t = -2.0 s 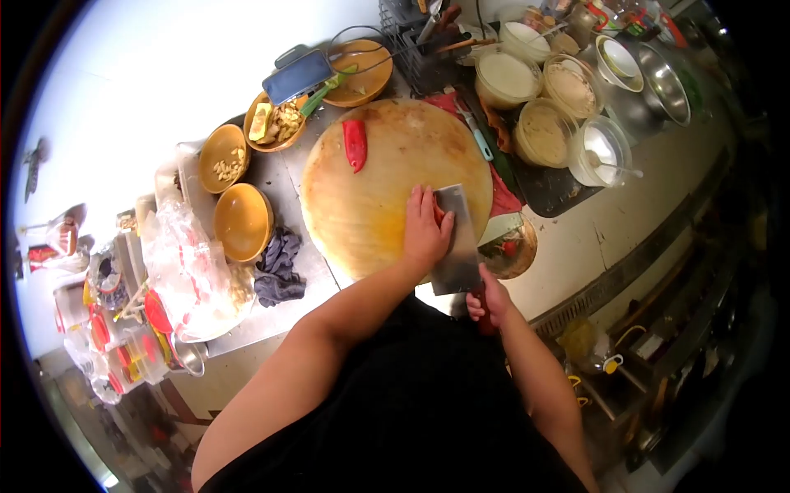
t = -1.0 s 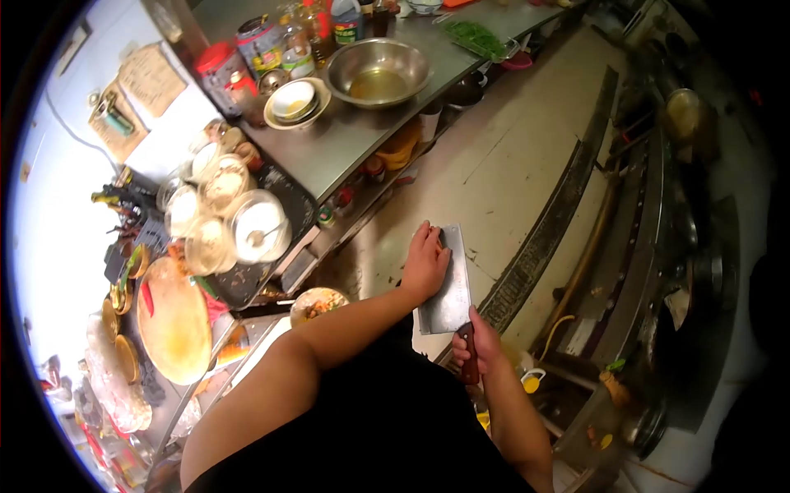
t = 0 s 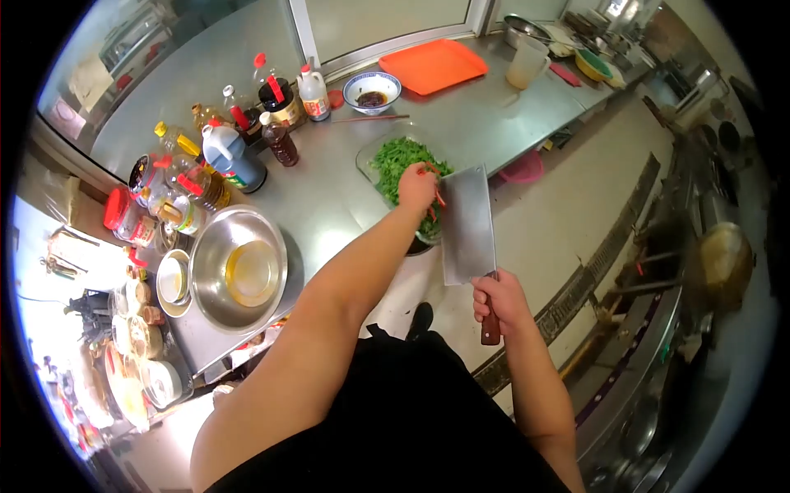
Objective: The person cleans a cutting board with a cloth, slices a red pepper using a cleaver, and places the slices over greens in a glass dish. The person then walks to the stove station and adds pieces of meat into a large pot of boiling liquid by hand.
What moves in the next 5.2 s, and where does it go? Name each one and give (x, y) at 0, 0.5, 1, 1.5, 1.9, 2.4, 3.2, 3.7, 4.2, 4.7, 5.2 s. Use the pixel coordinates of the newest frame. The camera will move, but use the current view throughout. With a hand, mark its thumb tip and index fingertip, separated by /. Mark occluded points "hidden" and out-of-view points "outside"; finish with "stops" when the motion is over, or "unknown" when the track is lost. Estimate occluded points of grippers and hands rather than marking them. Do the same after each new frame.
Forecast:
steel cleaver with wooden handle: (470, 237) (495, 201) (490, 199) (496, 215) (438, 217) (240, 417) (166, 451) (140, 431) (131, 413) (134, 406) (132, 403)
bunch of red pepper strips: (436, 201) (421, 179) (406, 162) (407, 164) (400, 165) (400, 165) hidden hidden hidden hidden hidden
left hand: (432, 172)/(428, 164) (398, 139)/(397, 135) (432, 184)/(427, 170) (436, 201)/(431, 188) (391, 283)/(390, 270) (303, 463)/(303, 466) outside outside (127, 424)/(124, 419) (113, 366)/(110, 360) (115, 371)/(113, 365)
right hand: (477, 279)/(483, 281) (510, 232)/(512, 234) (505, 231)/(509, 233) (509, 249)/(513, 251) (456, 270)/(454, 263) (276, 428)/(265, 415) (177, 456)/(177, 451) (152, 443)/(151, 439) (141, 433)/(143, 427) (140, 431)/(141, 424) (138, 429)/(141, 420)

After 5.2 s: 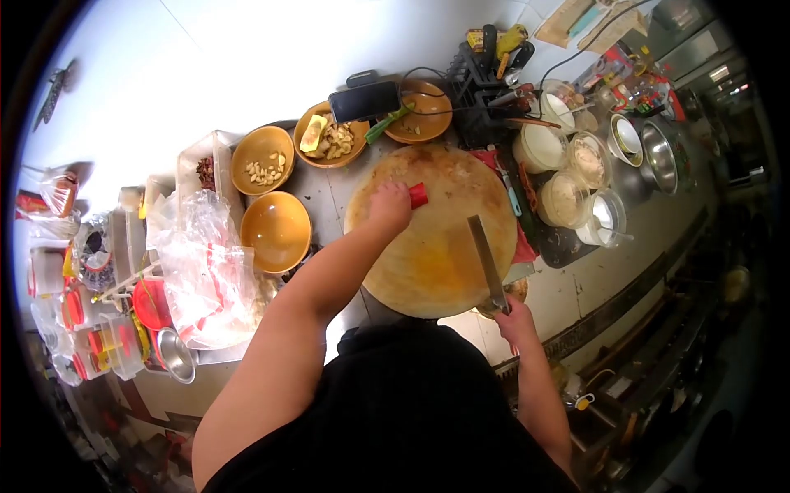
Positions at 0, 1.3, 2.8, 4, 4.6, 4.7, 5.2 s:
steel cleaver with wooden handle: (488, 264) (447, 261) (482, 268) (500, 275) (472, 274) (472, 273) (461, 260)
red pepper piece: (413, 196) (429, 234) (392, 226) stops
left hand: (399, 204)/(397, 192) (424, 250)/(424, 238) (439, 236)/(439, 227) (440, 237)/(444, 225) (438, 264)/(450, 255) stops
right hand: (496, 315)/(497, 296) (470, 294)/(467, 293) (498, 301)/(490, 318) (510, 309)/(499, 323) (495, 311)/(492, 305) (495, 311)/(492, 306) (484, 295)/(486, 290)

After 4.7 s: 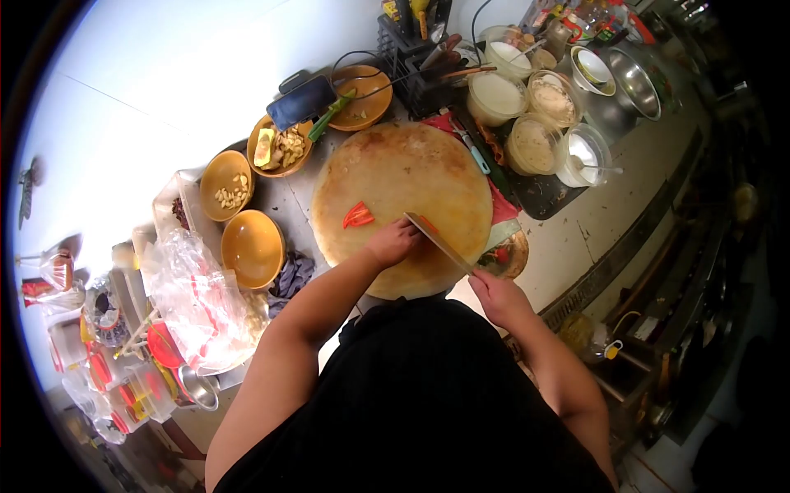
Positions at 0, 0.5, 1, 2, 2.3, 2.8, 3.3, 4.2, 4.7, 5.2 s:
steel cleaver with wooden handle: (443, 245) (431, 234) (430, 235) (430, 237) (431, 240) (430, 239) (426, 241) (417, 233) (411, 236) (403, 231)
left hand: (413, 243)/(423, 231) (410, 244)/(419, 232) (411, 243)/(419, 233) (411, 248)/(419, 237) (410, 249)/(418, 238) (410, 249)/(419, 238) (411, 248)/(418, 238) (406, 251)/(414, 240) stops
right hand: (474, 280)/(474, 274) (461, 266)/(466, 258) (458, 265)/(464, 262) (454, 263)/(457, 266) (454, 262)/(456, 266) (453, 261)/(454, 264) (450, 263)/(453, 266) (439, 254)/(442, 261) (438, 261)/(441, 266) (434, 259)/(439, 266)

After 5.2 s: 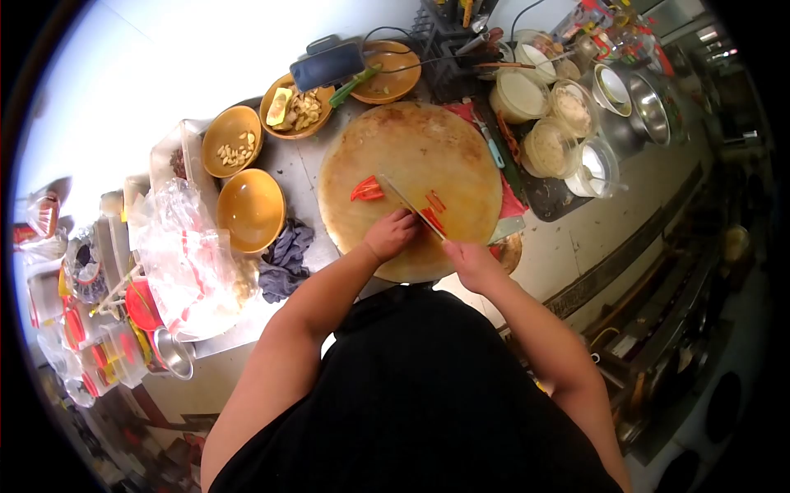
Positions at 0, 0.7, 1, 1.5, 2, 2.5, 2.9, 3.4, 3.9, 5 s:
steel cleaver with wooden handle: (416, 211) (410, 205) (407, 210) (406, 209) (405, 210) (413, 214) (440, 211) (446, 240) (446, 256) (539, 281)
left hand: (410, 235)/(417, 226) (409, 237)/(414, 228) (409, 237)/(416, 228) (408, 236)/(415, 227) (409, 236)/(414, 227) (410, 237)/(415, 227) (430, 229)/(434, 220) (443, 228)/(434, 212) (439, 195)/(434, 191) (542, 251)/(536, 224)
right hand: (445, 243)/(446, 251) (435, 232)/(436, 240) (431, 238)/(435, 247) (431, 235)/(435, 245) (431, 235)/(433, 243) (441, 248)/(443, 256) (466, 250)/(472, 240) (453, 268)/(467, 244) (470, 289)/(482, 269) (552, 296)/(546, 324)

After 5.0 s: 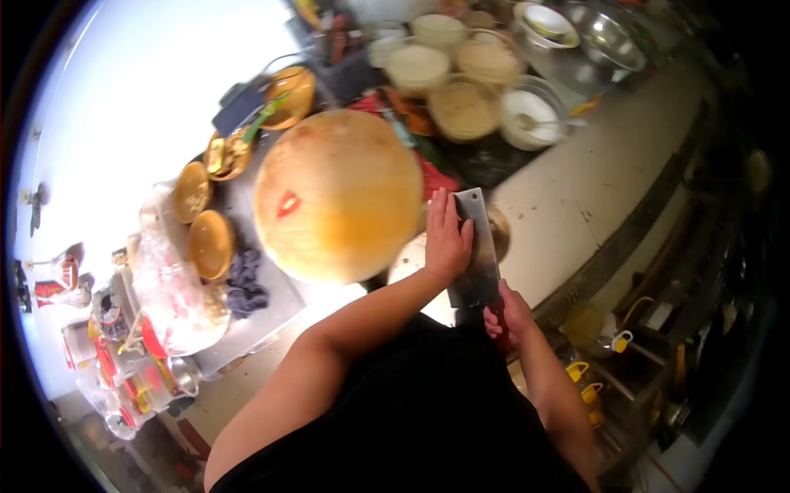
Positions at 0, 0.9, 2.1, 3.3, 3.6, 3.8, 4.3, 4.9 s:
steel cleaver with wooden handle: (478, 261) (691, 229) (689, 61) (665, 36) (665, 45) (669, 70) (671, 151) (593, 260)
bunch of red pepper strips: hidden hidden (666, 56) (646, 39) stops
left hand: (470, 224)/(450, 195) (693, 207)/(690, 188) (671, 43)/(665, 39) (665, 43)/(660, 37) (662, 87)/(656, 84) (661, 171)/(656, 178) (662, 232)/(658, 237) (639, 303)/(637, 307)
right hand: (501, 276)/(496, 312) (693, 250)/(685, 264) (698, 71)/(702, 83) (676, 44)/(680, 51) (682, 57)/(676, 56) (686, 75)/(678, 73) (687, 138)/(683, 135) (619, 238)/(618, 232)

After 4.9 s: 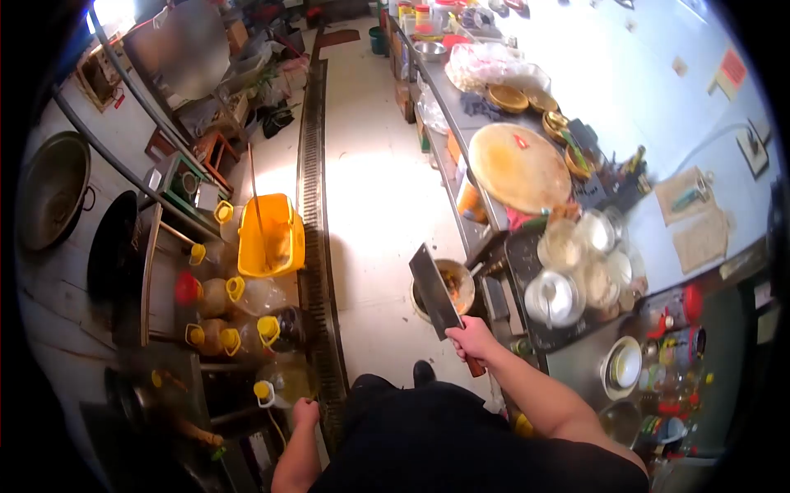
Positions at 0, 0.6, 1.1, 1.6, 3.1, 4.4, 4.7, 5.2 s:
steel cleaver with wooden handle: (437, 298) (491, 184) (524, 179) (522, 176) (522, 176) hidden hidden hidden
left hand: (317, 404)/(312, 404) (280, 235)/(277, 238) (333, 160)/(331, 161) (371, 124)/(370, 126) (414, 293)/(419, 291) (580, 439)/(585, 431) (580, 431)/(583, 423) (577, 418)/(578, 412)
right hand: (447, 332)/(451, 334) (469, 199)/(471, 199) (498, 180)/(510, 181) (448, 157)/(456, 160) (304, 321)/(304, 323) outside outside outside

